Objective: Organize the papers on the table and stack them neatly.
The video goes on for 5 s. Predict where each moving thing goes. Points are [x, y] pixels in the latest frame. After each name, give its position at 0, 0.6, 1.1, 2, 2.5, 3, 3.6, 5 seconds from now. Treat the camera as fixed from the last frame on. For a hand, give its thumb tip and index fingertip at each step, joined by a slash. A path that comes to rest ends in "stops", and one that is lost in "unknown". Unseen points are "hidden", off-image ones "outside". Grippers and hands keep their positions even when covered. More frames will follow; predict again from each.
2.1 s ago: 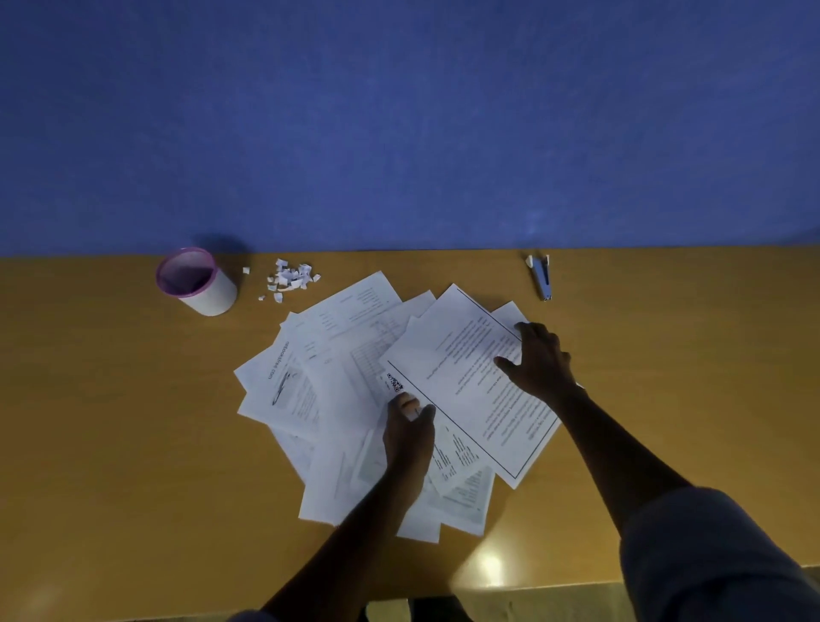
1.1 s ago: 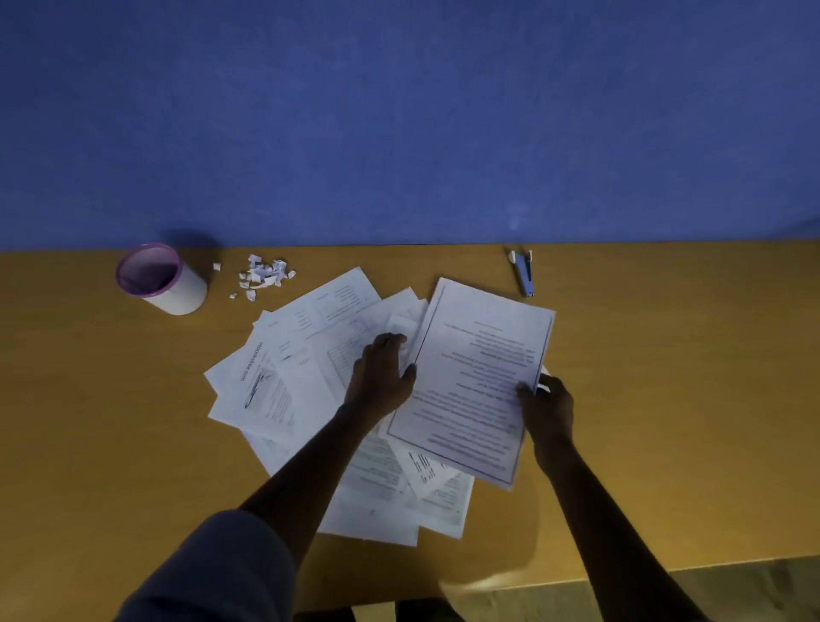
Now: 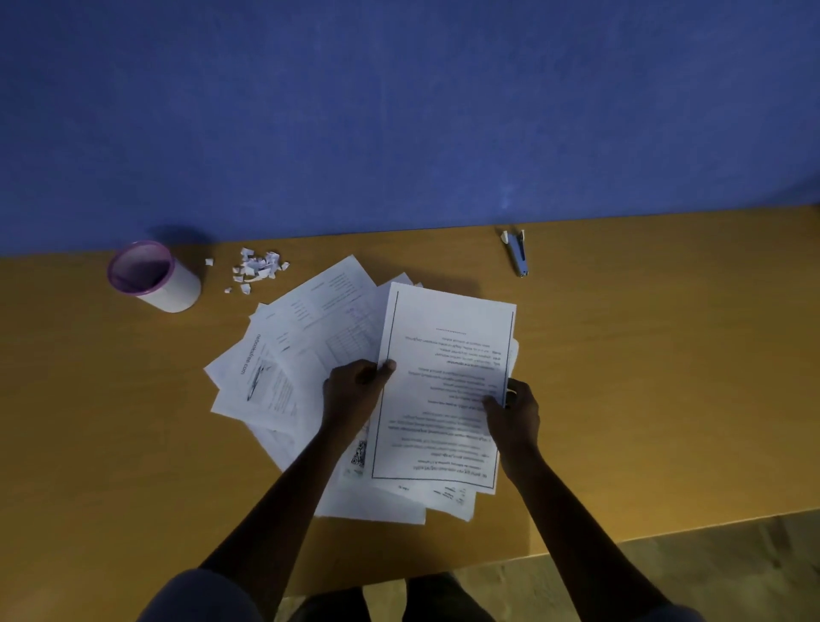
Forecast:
stack of printed white papers: [442, 387] [432, 406] [431, 420] [457, 351] [445, 349] [378, 376] [395, 389] [408, 383]
left hand: [391, 363]/[374, 392] [385, 391]/[384, 378] [405, 376]/[399, 371] [387, 408]/[377, 397] [322, 325]/[328, 312] [401, 313]/[394, 309] [395, 331]/[389, 279] [346, 373]/[276, 373]
right hand: [486, 402]/[499, 386] [483, 421]/[504, 387] [447, 380]/[435, 367] [534, 317]/[536, 304] [545, 301]/[544, 292] [456, 351]/[447, 340] [442, 387]/[432, 385] [449, 375]/[450, 350]

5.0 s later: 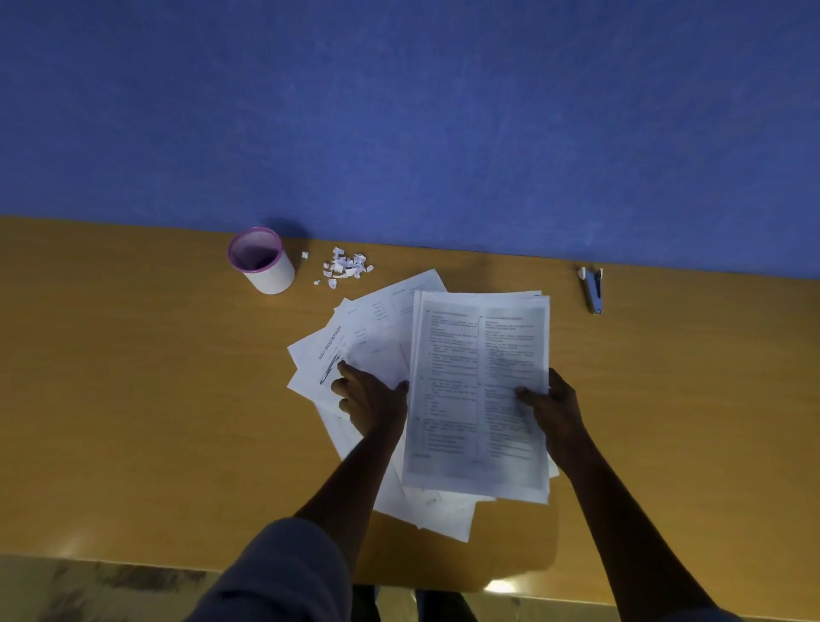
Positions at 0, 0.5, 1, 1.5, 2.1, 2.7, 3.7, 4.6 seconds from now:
stack of printed white papers: [474, 395] [476, 394] [459, 403] [447, 396] [450, 409] [460, 412] [437, 409] [445, 312]
left hand: [414, 375]/[349, 363] [393, 368]/[388, 363] [417, 367]/[400, 355] [418, 376]/[411, 352] [413, 364]/[411, 351] [388, 390]/[360, 367] [407, 384]/[402, 363] [389, 319]/[379, 289]
right hand: [515, 395]/[517, 371] [523, 389]/[523, 368] [499, 397]/[498, 379] [497, 380]/[506, 363] [488, 411]/[485, 380] [496, 419]/[497, 396] [486, 383]/[501, 375] [501, 341]/[508, 313]

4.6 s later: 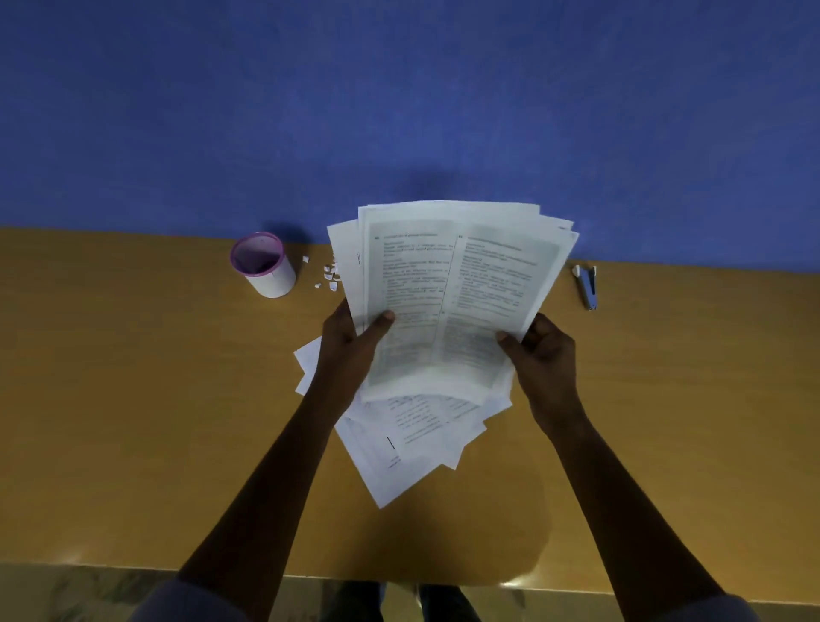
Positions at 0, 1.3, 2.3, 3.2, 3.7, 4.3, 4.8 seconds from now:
stack of printed white papers: [446, 308] [433, 372] [421, 375] [436, 374] [427, 378] [422, 392] [427, 397]
left hand: [392, 315]/[381, 287] [404, 379]/[384, 362] [387, 373]/[338, 370] [343, 378]/[339, 381] [335, 354]/[351, 383] [386, 382]/[360, 359] [385, 379]/[382, 359]
right hand: [500, 336]/[506, 308] [470, 368]/[472, 351] [462, 381]/[478, 354] [476, 363]/[475, 342] [468, 365]/[465, 345] [460, 378]/[460, 356] [464, 373]/[458, 366]

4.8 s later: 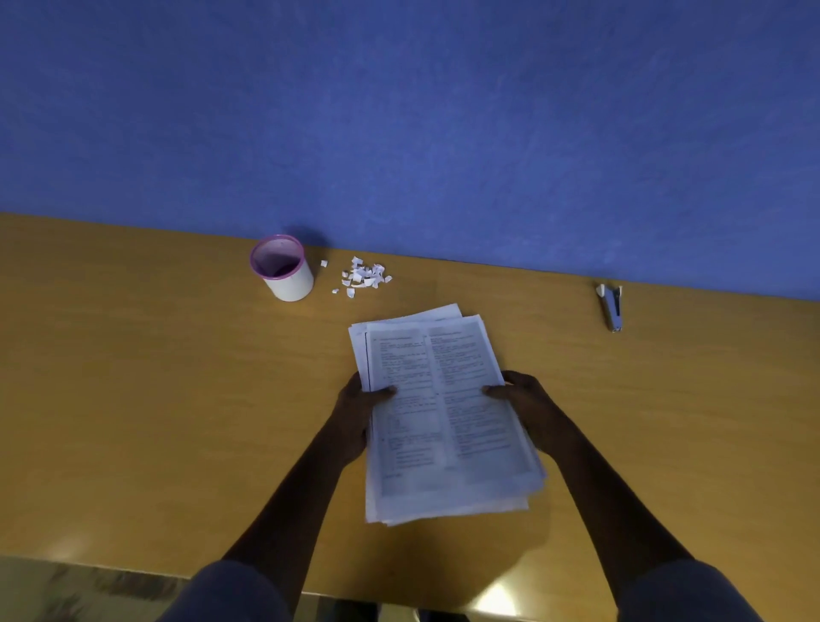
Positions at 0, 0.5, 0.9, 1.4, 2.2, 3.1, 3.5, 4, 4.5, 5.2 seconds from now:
stack of printed white papers: [442, 413] [449, 315] [459, 340] [461, 333] [463, 331] [487, 328] [458, 353] [464, 344] stops
left hand: [401, 393]/[397, 371] [392, 327]/[387, 296] [403, 312]/[403, 285] [416, 324]/[418, 300] [407, 323]/[416, 296] [400, 311]/[365, 238] [397, 338]/[393, 327] [405, 346]/[405, 330] [410, 344]/[404, 326] [409, 345]/[395, 322]
right hand: [483, 391]/[476, 382] [506, 346]/[511, 316] [524, 348]/[529, 314] [514, 340]/[512, 310] [512, 337]/[511, 311] [517, 318]/[512, 301] [517, 347]/[511, 323] [529, 349]/[528, 332] [525, 346]/[529, 329] [450, 337]/[455, 317]

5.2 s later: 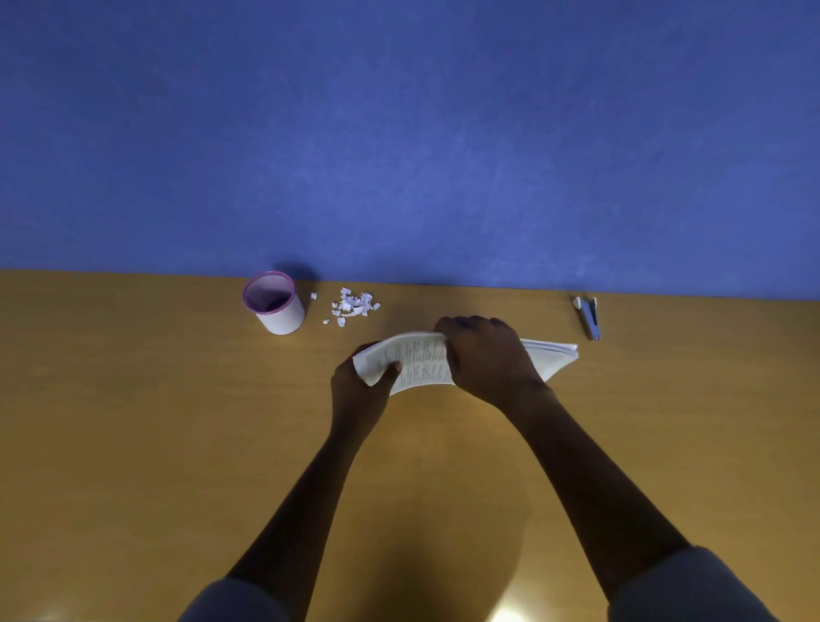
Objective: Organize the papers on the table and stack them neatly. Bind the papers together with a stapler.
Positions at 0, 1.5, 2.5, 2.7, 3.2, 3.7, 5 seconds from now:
stack of printed white papers: [448, 359] [454, 353] [456, 342] [457, 342] [460, 357] [454, 367] [455, 326]
left hand: [400, 366]/[385, 345] [394, 355]/[391, 332] [390, 336]/[393, 320] [395, 286]/[404, 278] [398, 223]/[423, 253] [387, 243]/[410, 254] [422, 244]/[438, 246]
right hand: [438, 354]/[441, 335] [507, 360]/[510, 328] [511, 345]/[509, 323] [517, 339]/[513, 316] [519, 347]/[510, 325] [515, 345]/[506, 329] [528, 334]/[519, 323]

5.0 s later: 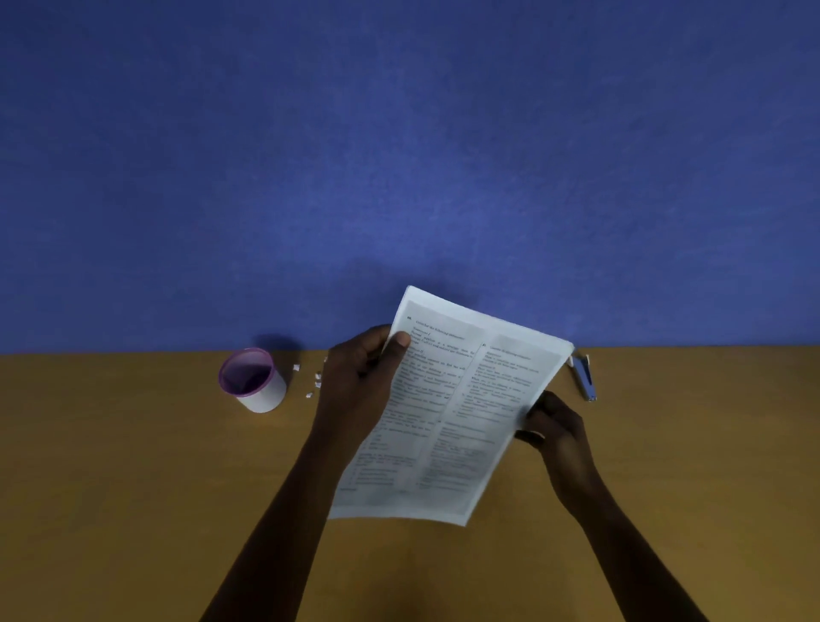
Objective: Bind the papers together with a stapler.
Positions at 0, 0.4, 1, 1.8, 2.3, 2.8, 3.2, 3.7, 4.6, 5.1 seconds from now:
stack of printed white papers: [442, 413] [439, 396] [440, 390] [402, 404] [373, 442] [372, 450] [371, 455] [359, 469] [346, 465] [356, 466]
small blue stapler: [583, 376] [582, 368] [579, 363] [537, 327] [513, 392] [514, 412] [505, 433] [510, 438] [509, 416] [511, 413]
left hand: [401, 336]/[418, 336] [417, 326]/[433, 330] [437, 337]/[452, 339] [436, 330]/[450, 329] [426, 363]/[439, 359] [418, 369]/[433, 368] [417, 373]/[432, 369] [433, 399]/[439, 404] [439, 404]/[448, 403] [449, 406]/[456, 403]
right hand: [522, 412]/[511, 399] [561, 375]/[580, 365] [583, 366]/[587, 372] [530, 348]/[523, 311] [482, 400]/[483, 357] [480, 410]/[499, 365] [461, 426]/[477, 379] [458, 449]/[457, 412] [469, 443]/[462, 423] [476, 448]/[466, 432]

